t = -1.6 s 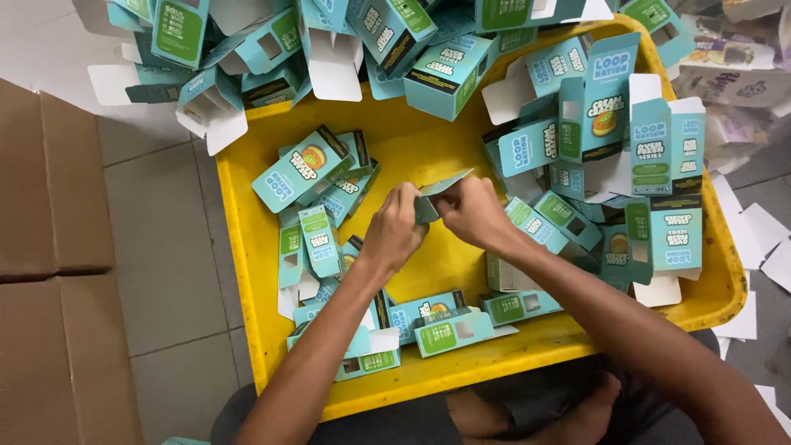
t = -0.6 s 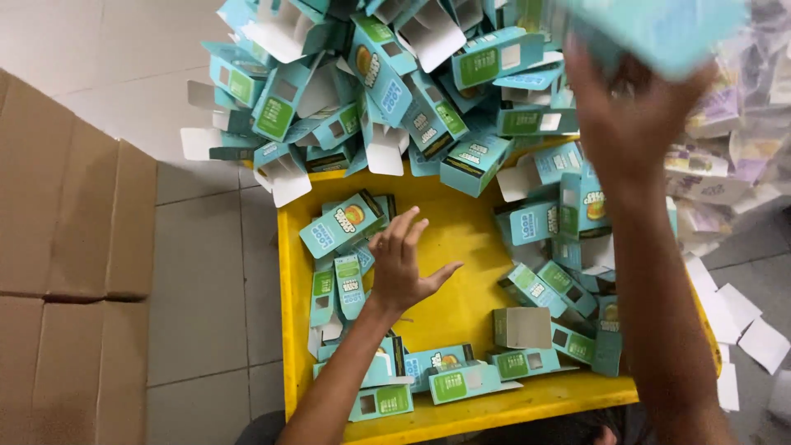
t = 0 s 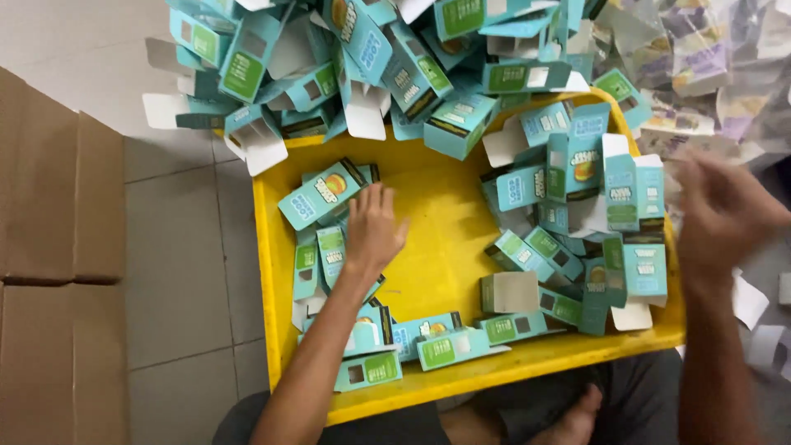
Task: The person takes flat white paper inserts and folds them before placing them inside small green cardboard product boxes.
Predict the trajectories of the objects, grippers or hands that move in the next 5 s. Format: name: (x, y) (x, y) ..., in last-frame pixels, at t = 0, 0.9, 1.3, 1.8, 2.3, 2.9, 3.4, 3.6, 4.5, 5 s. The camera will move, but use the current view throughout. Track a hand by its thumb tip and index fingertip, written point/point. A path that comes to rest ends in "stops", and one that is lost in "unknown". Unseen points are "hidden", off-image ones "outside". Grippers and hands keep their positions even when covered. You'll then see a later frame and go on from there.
teal and green product box: (520, 255) (520, 255) (525, 261) (455, 224) (437, 227) (411, 232) (427, 237) stops
white paper insert: hidden hidden hidden hidden hidden (576, 250) (448, 207) (452, 213) (447, 219) (437, 221)
left hand: (402, 219)/(389, 192) (467, 255)/(476, 220) (480, 255)/(504, 237) (434, 246)/(421, 219) (418, 247)/(409, 215) (394, 258)/(392, 218) (440, 225)/(434, 210) (439, 230)/(435, 244) (443, 223)/(434, 237) (434, 218)/(427, 213)
right hand: (690, 156)/(698, 148) (674, 341)/(715, 343) (668, 336)/(700, 341) (678, 352)/(686, 350) (683, 365)/(688, 364) (588, 265)/(600, 277) (465, 210)/(462, 193) (463, 206)/(464, 192) (458, 213)/(454, 198) (457, 225)/(447, 212)

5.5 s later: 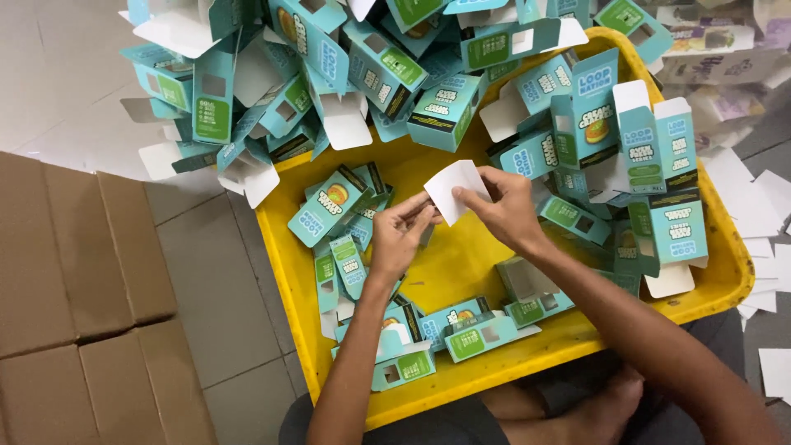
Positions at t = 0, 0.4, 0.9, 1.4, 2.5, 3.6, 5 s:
teal and green product box: (424, 234) (424, 234) (424, 234) (424, 234) (423, 218) (422, 209) (307, 136)
white paper insert: (457, 190) (445, 202) (458, 170) (433, 196) (426, 219) (426, 208) (307, 146)
left hand: (430, 209)/(431, 191) (444, 217)/(435, 200) (424, 193)/(413, 183) (503, 370)/(503, 334) (426, 239)/(410, 208) (430, 225)/(406, 200) (350, 149)/(286, 137)
right hand: (456, 193)/(459, 183) (445, 212)/(445, 205) (451, 196)/(468, 155) (443, 215)/(448, 178) (435, 217)/(431, 213) (422, 223)/(423, 211) (434, 216)/(415, 209)

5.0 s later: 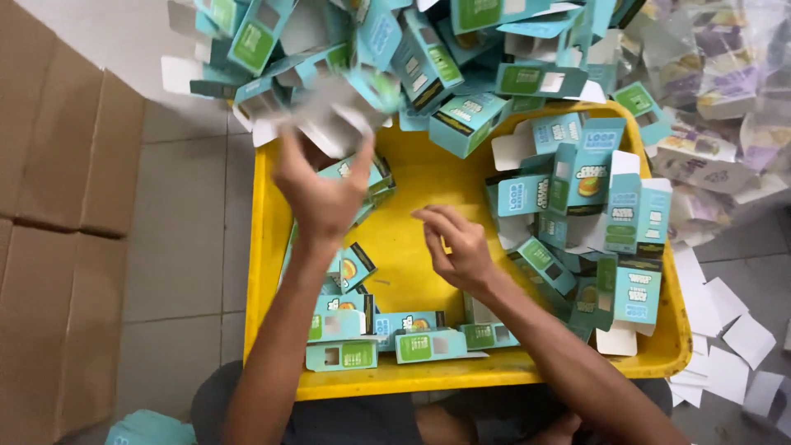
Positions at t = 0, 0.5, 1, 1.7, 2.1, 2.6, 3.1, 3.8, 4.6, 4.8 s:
white paper insert: hidden hidden hidden hidden hidden (724, 339) (696, 322) (760, 311) (693, 297) (556, 227)
right hand: (428, 224)/(412, 212) (426, 224)/(415, 220) (421, 226)/(412, 223) (440, 256)/(444, 243) (470, 253)/(465, 234) (728, 337)/(744, 338) (672, 324)/(713, 351) (734, 361)/outside (661, 336)/(758, 315) (552, 274)/(605, 217)

